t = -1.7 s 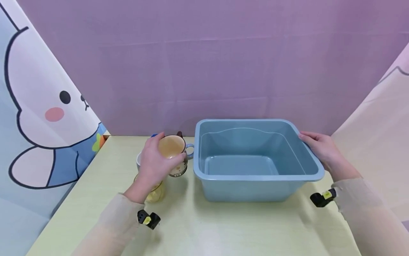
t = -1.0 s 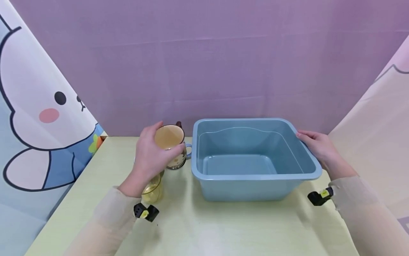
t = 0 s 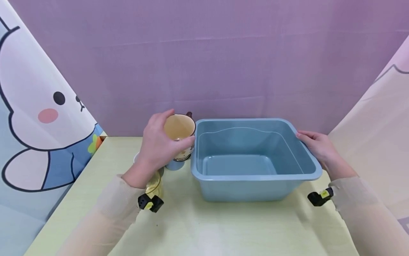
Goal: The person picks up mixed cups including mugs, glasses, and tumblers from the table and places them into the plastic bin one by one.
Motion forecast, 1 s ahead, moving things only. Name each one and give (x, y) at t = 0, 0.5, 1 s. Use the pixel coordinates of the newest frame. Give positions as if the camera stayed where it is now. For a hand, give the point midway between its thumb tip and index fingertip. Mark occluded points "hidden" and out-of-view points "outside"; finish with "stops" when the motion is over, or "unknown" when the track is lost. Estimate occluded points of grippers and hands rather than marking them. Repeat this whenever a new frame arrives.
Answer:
cream patterned mug with brown handle: (180, 137) (182, 131) (190, 131)
left hand: (182, 124) (184, 118) (193, 119)

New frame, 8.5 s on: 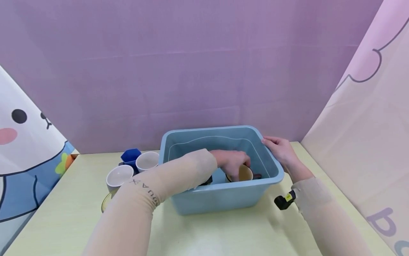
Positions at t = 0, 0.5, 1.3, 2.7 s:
left hand: (244, 176) (246, 179) (244, 179) (236, 167)

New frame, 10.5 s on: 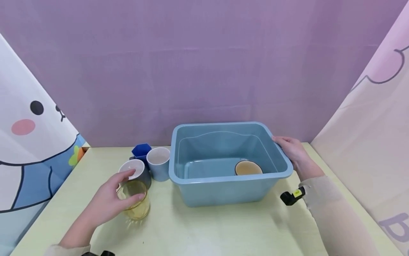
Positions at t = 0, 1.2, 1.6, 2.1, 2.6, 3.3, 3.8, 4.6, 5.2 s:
left hand: (138, 182) (137, 189) stops

